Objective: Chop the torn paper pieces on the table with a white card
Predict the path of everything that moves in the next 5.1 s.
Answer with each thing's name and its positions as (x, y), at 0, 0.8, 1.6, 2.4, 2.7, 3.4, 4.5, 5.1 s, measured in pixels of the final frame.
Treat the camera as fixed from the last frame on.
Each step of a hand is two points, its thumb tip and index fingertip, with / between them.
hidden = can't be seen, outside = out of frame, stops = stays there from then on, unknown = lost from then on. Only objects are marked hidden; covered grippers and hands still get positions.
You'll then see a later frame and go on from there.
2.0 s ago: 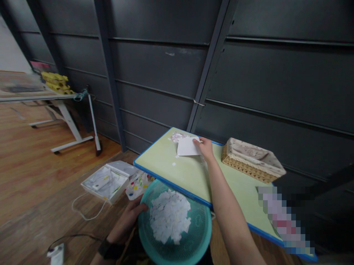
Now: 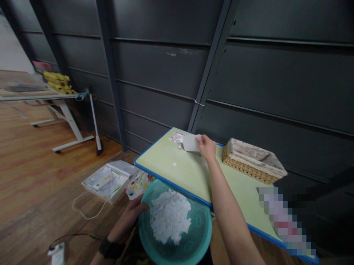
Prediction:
white card: (191, 143) (190, 142) (189, 142) (184, 145) (183, 146) (183, 146) (183, 148) (180, 152)
right hand: (198, 138)/(197, 139) (198, 137)/(197, 138) (196, 137)/(195, 138) (191, 139)/(190, 141) (189, 139)/(189, 141) (190, 140)/(189, 141) (189, 141)/(189, 143) (186, 143)/(187, 146)

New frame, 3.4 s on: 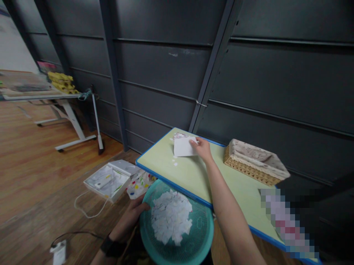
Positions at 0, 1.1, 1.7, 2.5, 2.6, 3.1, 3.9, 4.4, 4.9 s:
white card: (185, 146) (184, 148) (182, 152) (186, 158) (186, 156) (184, 157) (181, 162) (186, 163) (186, 162)
small white paper scrap: (175, 164) (175, 164) (175, 167) (182, 174) stops
left hand: (151, 205)/(155, 191) (151, 205)/(156, 191) (152, 206)/(155, 192) (151, 205)/(155, 191) (151, 205)/(156, 191) (152, 206)/(156, 191) (152, 208)/(158, 195) stops
right hand: (191, 140)/(191, 142) (191, 141)/(190, 143) (187, 144)/(188, 146) (189, 148)/(191, 151) (189, 147)/(191, 149) (187, 147)/(189, 149) (189, 155)/(190, 160) (192, 156)/(192, 160) (193, 157)/(192, 159)

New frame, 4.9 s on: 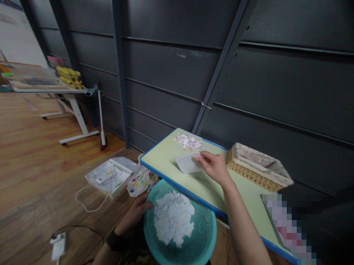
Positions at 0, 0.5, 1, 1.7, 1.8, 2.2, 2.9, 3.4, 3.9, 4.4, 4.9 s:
white card: (190, 163) (195, 162) (198, 164) (200, 173) (201, 170) (203, 173) (200, 166) (203, 181) (197, 186) (184, 172) (190, 156)
small white paper scrap: (185, 173) (186, 172) (186, 172) (183, 183) (183, 183) (183, 183) (183, 183) (183, 183) hidden hidden hidden
right hand: (196, 158)/(196, 161) (204, 158)/(202, 157) (206, 162)/(206, 160) (211, 171)/(209, 171) (212, 170)/(210, 170) (214, 172)/(213, 172) (209, 167)/(208, 166) (215, 188)/(213, 185) (208, 202)/(204, 197) (191, 186)/(188, 176) (193, 168)/(190, 161)

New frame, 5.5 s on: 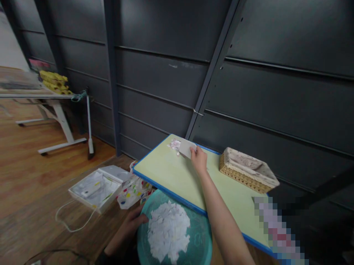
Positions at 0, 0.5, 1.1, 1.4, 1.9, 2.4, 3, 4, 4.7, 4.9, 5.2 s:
white card: (187, 148) (192, 151) (186, 150) (191, 152) (194, 153) (194, 156) (191, 156) stops
teal basin of torn paper: (175, 232) (176, 237) stops
small white paper scrap: hidden hidden hidden (183, 159) (184, 160) (181, 163) (178, 164) stops
right hand: (193, 148)/(192, 149) (196, 151)/(197, 149) (191, 151)/(191, 149) (196, 151)/(198, 149) (200, 150)/(201, 150) (202, 151)/(202, 150) (197, 151)/(196, 151) stops

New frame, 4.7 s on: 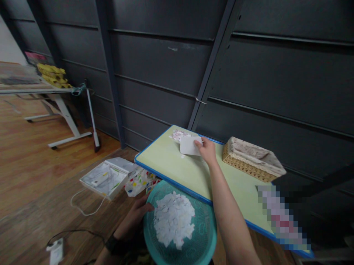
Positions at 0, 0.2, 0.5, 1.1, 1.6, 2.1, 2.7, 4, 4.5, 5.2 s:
white card: (190, 146) (193, 146) (192, 147) (186, 145) (192, 148) (189, 150) (189, 152) (197, 142) (177, 150) (210, 140)
small white paper scrap: (183, 156) (183, 156) (182, 156) (179, 156) (177, 156) (175, 157) (179, 166) hidden hidden hidden
left hand: (155, 207)/(160, 194) (155, 207)/(159, 193) (155, 208)/(160, 195) (155, 208)/(160, 195) (154, 206)/(158, 194) (152, 205)/(157, 192) (151, 202)/(153, 188) (151, 203)/(154, 188) unknown
right hand: (197, 141)/(196, 141) (198, 141)/(198, 141) (199, 141)/(198, 142) (192, 142)/(191, 143) (197, 143)/(197, 144) (195, 144)/(194, 145) (194, 146)/(195, 147) (202, 140)/(204, 143) (172, 160)/(170, 158) (209, 143)/(208, 143)

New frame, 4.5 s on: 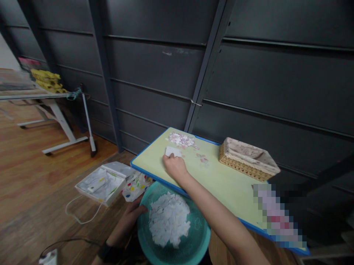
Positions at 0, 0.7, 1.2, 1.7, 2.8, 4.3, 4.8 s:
white card: (173, 152) (206, 141) (193, 145) (198, 141) (190, 144) stops
right hand: (169, 163)/(167, 161) (205, 145)/(204, 145) (192, 148)/(190, 149) (198, 144)/(198, 146) (194, 144)/(194, 143) (201, 143)/(201, 142) (199, 143)/(198, 143)

